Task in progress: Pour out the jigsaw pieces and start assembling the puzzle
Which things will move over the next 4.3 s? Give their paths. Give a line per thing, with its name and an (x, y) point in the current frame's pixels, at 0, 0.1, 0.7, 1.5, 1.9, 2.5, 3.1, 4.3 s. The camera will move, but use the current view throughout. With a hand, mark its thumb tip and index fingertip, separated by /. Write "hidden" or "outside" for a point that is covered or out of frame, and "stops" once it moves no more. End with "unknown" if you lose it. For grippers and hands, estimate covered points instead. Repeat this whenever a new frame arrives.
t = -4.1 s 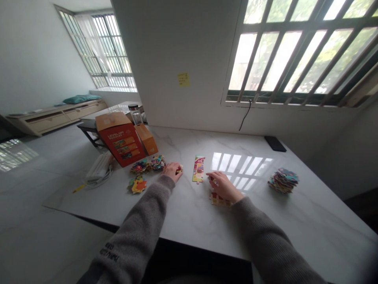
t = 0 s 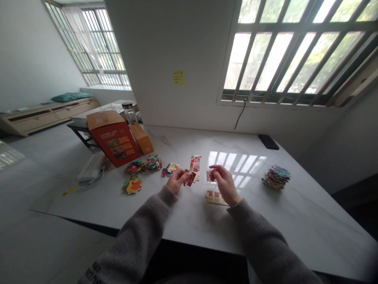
pink jigsaw piece: (190, 178) (189, 180) (197, 194) (195, 194) stops
brown and green jigsaw piece: (210, 176) (210, 176) (210, 176) (210, 176) (212, 176) (211, 178) (211, 180) (180, 183)
left hand: (189, 173)/(185, 176) (189, 174)/(187, 175) (197, 190)/(199, 186) (190, 199)/(190, 189) (188, 199)/(190, 189) (188, 198)/(189, 189) (188, 198)/(189, 189) (178, 183)/(174, 181)
right hand: (214, 171)/(210, 168) (215, 171)/(211, 168) (215, 185)/(210, 186) (224, 192)/(217, 191) (215, 178)/(213, 176) unknown

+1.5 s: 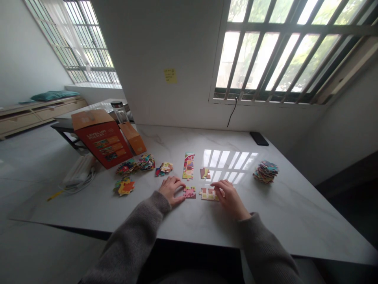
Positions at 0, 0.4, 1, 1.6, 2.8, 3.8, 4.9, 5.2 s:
pink jigsaw piece: (190, 192) (188, 193) (188, 193) (188, 193) (188, 193) (188, 193) (183, 194) (182, 192)
brown and green jigsaw piece: (205, 174) (205, 174) (205, 175) (205, 177) (173, 182) (175, 180) (197, 197) (196, 197)
left hand: (184, 197)/(185, 187) (182, 197)/(184, 188) (182, 197)/(183, 188) (182, 197)/(183, 187) (172, 182)/(167, 181) (175, 184)/(171, 174) (177, 197)/(180, 191) (175, 190)/(178, 183)
right hand: (217, 188)/(211, 188) (209, 176)/(207, 173) unknown

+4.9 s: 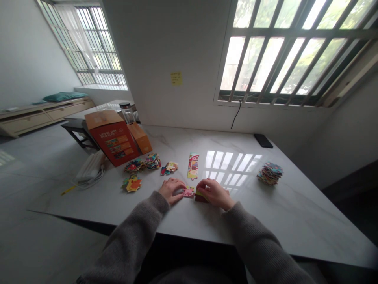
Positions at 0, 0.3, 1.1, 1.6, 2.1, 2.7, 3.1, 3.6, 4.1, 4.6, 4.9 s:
pink jigsaw piece: (188, 192) (186, 190) (181, 196) (180, 197) (180, 197) (183, 196) (188, 195) (195, 194) (202, 192) stops
brown and green jigsaw piece: (201, 195) (201, 195) (193, 201) (190, 197) (191, 197) (194, 198) (198, 195) (214, 194) stops
fence-patterned jigsaw strip: (221, 194) (221, 194) (221, 194) (221, 194) (221, 194) (224, 194) (225, 195) (237, 195) (239, 196) (236, 195) (235, 195)
left hand: (182, 195)/(185, 189) (180, 188)/(183, 182) (181, 201)/(179, 190) (181, 202)/(179, 191) (182, 202)/(180, 192) (184, 204)/(190, 199) (191, 202)/(196, 200) (207, 201)/(212, 197) (179, 187)/(183, 185) (199, 203)/(205, 194) (211, 211)/(214, 199)
right hand: (199, 189)/(198, 190) (201, 187)/(198, 188) (196, 209)/(191, 198) (194, 203)/(188, 200) (194, 203)/(187, 200) (205, 196)/(200, 190) (222, 199)/(220, 199) (236, 199)/(233, 199) (240, 196)/(235, 193) (230, 200)/(226, 189) (229, 199)/(222, 191)

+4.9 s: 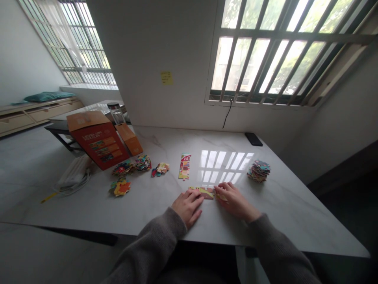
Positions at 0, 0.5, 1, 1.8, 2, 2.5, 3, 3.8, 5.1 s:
fence-patterned jigsaw strip: (224, 194) (222, 195) (222, 196) (223, 195) (224, 195) (237, 195) (238, 195) (226, 198) (226, 198)
left hand: (201, 211)/(205, 199) (200, 211)/(204, 199) (200, 211)/(205, 199) (198, 208)/(203, 199) (197, 208)/(202, 199) (222, 201)/(224, 193) (224, 200)/(225, 198) (184, 188)/(187, 189) (164, 172)/(165, 169)
right hand: (220, 198)/(213, 191) (223, 199)/(212, 189) (220, 199)/(213, 197) (221, 199)/(217, 192) (222, 198)/(218, 195) (234, 200)/(230, 197) (233, 199)/(230, 197) (230, 198)/(226, 195) (221, 198)/(216, 195)

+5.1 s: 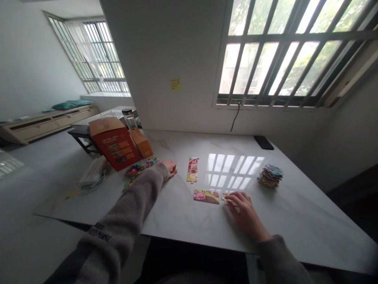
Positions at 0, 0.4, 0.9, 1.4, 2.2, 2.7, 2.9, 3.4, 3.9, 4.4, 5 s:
yellow-green and tan jigsaw piece: (172, 169) (184, 172) (204, 185) (204, 189) (204, 187) (211, 196) (218, 198) (222, 197) (217, 200) stops
left hand: (173, 175)/(174, 171) (188, 177)/(188, 167) (198, 178)/(198, 177) (202, 186)/(199, 182) (203, 189)/(201, 183) (210, 195)/(208, 189) (204, 187)/(205, 183) (203, 214)/(210, 202) (194, 213)/(202, 203) (200, 208)/(205, 201) (216, 203)/(217, 200)
right hand: (230, 203)/(225, 199) (227, 198)/(222, 195) (208, 179)/(208, 177) (208, 183)/(206, 182) (232, 175)/(228, 172) (214, 201)/(209, 193) (217, 201)/(213, 192) (227, 202)/(224, 196) (223, 205)/(217, 198) (222, 205)/(217, 200) (228, 204)/(225, 201)

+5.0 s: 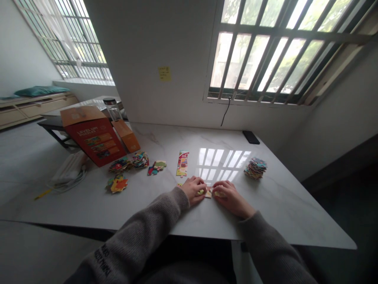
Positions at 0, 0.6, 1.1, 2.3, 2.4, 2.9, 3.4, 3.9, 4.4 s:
brown and green jigsaw piece: hidden hidden hidden hidden hidden hidden (195, 192) (196, 192) (204, 191)
fence-patterned jigsaw strip: (219, 194) (217, 194) (217, 194) (217, 195) (218, 195) (221, 194) (223, 193) (225, 194) (232, 194)
yellow-green and tan jigsaw piece: (207, 192) (206, 193) (206, 193) (205, 192) (205, 192) (208, 193) (207, 193) (208, 193) (216, 193)
left hand: (205, 196)/(206, 193) (208, 195)/(208, 193) (208, 196)/(208, 194) (200, 198)/(203, 193) (200, 198)/(203, 194) (200, 197)/(203, 195) (185, 181)/(187, 177) (175, 198)/(178, 194) (183, 203)/(186, 196)
right hand: (216, 196)/(213, 193) (216, 196)/(212, 192) (213, 195)/(211, 192) (212, 196)/(210, 196) (212, 195)/(211, 196) (220, 207)/(214, 196) (216, 212)/(212, 197) (217, 211)/(213, 197) (225, 209)/(221, 196)

